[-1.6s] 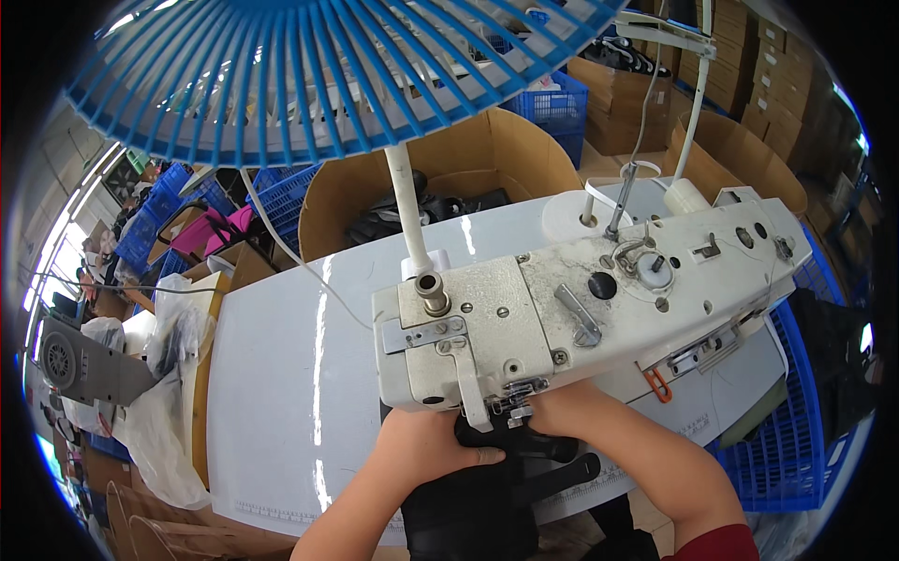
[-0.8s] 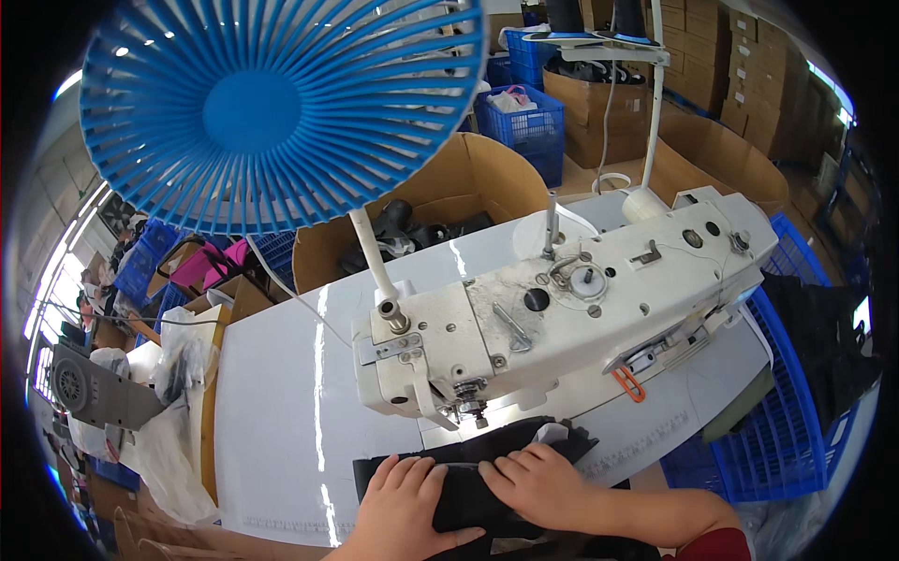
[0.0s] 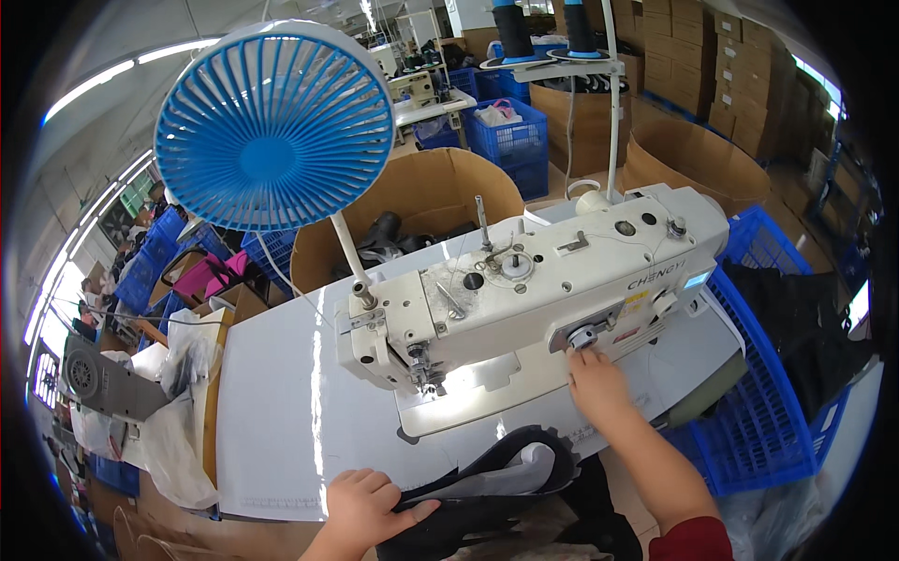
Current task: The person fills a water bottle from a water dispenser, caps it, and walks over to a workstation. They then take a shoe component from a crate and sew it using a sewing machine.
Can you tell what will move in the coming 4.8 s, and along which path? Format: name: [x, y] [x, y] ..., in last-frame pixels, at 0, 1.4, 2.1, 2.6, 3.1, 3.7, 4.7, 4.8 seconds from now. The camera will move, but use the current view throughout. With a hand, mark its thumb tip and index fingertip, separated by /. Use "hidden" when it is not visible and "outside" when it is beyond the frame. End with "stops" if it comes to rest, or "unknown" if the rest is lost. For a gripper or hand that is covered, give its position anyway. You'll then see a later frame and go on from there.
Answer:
black shoe upper with grey lining: [480, 491] [508, 555] outside outside outside outside [465, 534] [395, 511]
orange thread snips: [573, 373] [508, 508] [515, 530] [494, 542] [493, 542] [487, 536] [527, 430] [553, 390]
left hand: [427, 503]/[380, 508] [447, 559]/[390, 555] outside outside outside outside outside/[341, 559] [325, 544]/[277, 548]
right hand: [570, 382]/[573, 362] [523, 506]/[511, 492] [548, 521]/[527, 504] [545, 529]/[518, 522] [540, 532]/[515, 525] [536, 522]/[511, 518] [538, 445]/[527, 420] [549, 411]/[548, 386]

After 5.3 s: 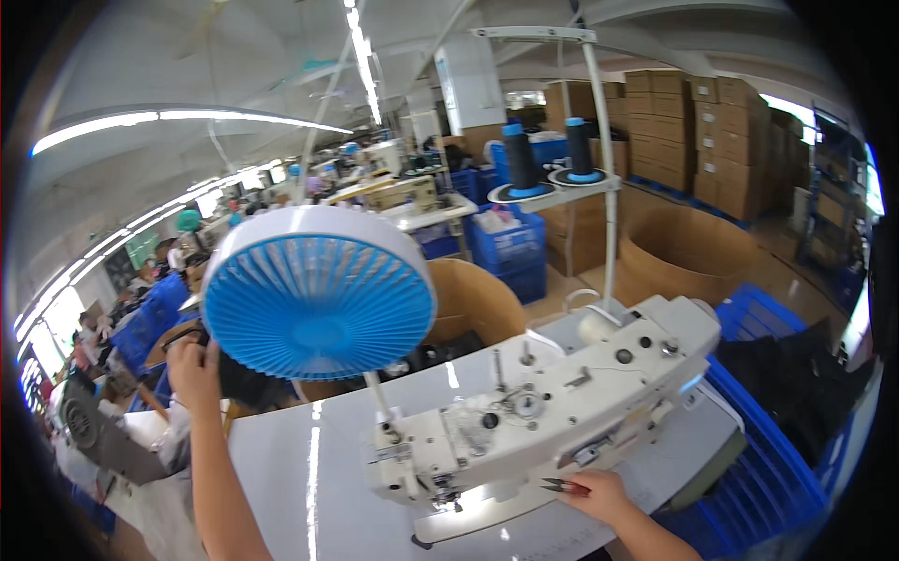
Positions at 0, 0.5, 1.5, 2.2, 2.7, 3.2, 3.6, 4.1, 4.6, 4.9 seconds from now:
black shoe upper with grey lining: hidden hidden hidden hidden hidden [830, 405] [819, 405] [833, 376] [730, 537] outside
left hand: [221, 350]/[207, 360] [417, 507]/[412, 497] [439, 495]/[432, 490] [437, 498]/[435, 497] [438, 513]/[434, 511] [423, 472]/[410, 467] [411, 479]/[392, 470] [407, 496]/[398, 490] outside/[663, 547] outside
right hand: [561, 498]/[565, 480] [566, 488]/[570, 469] [408, 554]/[417, 515] [424, 534]/[425, 518] [458, 517]/[453, 510] [638, 480]/[642, 465] [766, 404]/[769, 409] [807, 399]/[816, 399] outside/[751, 523] outside

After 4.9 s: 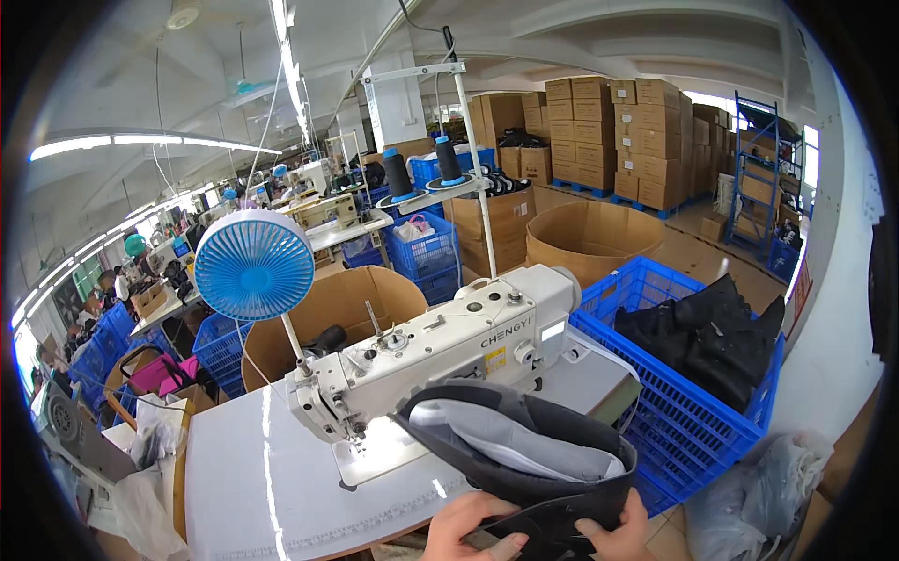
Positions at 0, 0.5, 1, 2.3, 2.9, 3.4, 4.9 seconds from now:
black shoe upper with grey lining: [523, 460] [545, 481] [498, 528] [360, 510] [362, 506] [350, 491] [367, 487]
left hand: [521, 540]/[510, 506] [531, 519]/[520, 499] [458, 537]/[457, 534] [345, 523]/[340, 508] [346, 519]/[335, 511] [347, 499]/[315, 468] [378, 512]/[364, 487]
right hand: [579, 520]/[602, 489] [573, 544]/[599, 507] outside/[464, 500] [428, 503]/[376, 471] [417, 499]/[396, 485] [407, 479]/[397, 473] [415, 492]/[397, 474]

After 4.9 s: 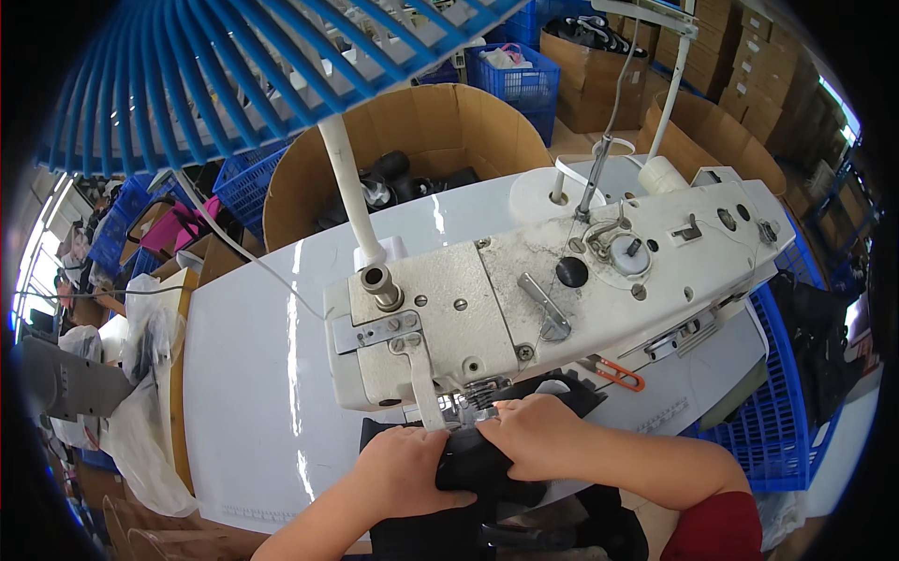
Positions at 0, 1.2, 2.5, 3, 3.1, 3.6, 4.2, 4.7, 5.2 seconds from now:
black shoe upper with grey lining: [464, 477] [431, 506] [414, 511] [437, 500] [437, 498] [425, 508] [431, 516] stops
left hand: [466, 499]/[443, 443] [452, 478]/[442, 413] [440, 478]/[434, 408] [456, 461]/[453, 400] [456, 452]/[456, 392] [448, 460]/[442, 399] [459, 470]/[448, 408] [452, 475]/[446, 406] [454, 465]/[444, 402]
right hand: [516, 458]/[496, 430] [497, 437]/[491, 431] unknown

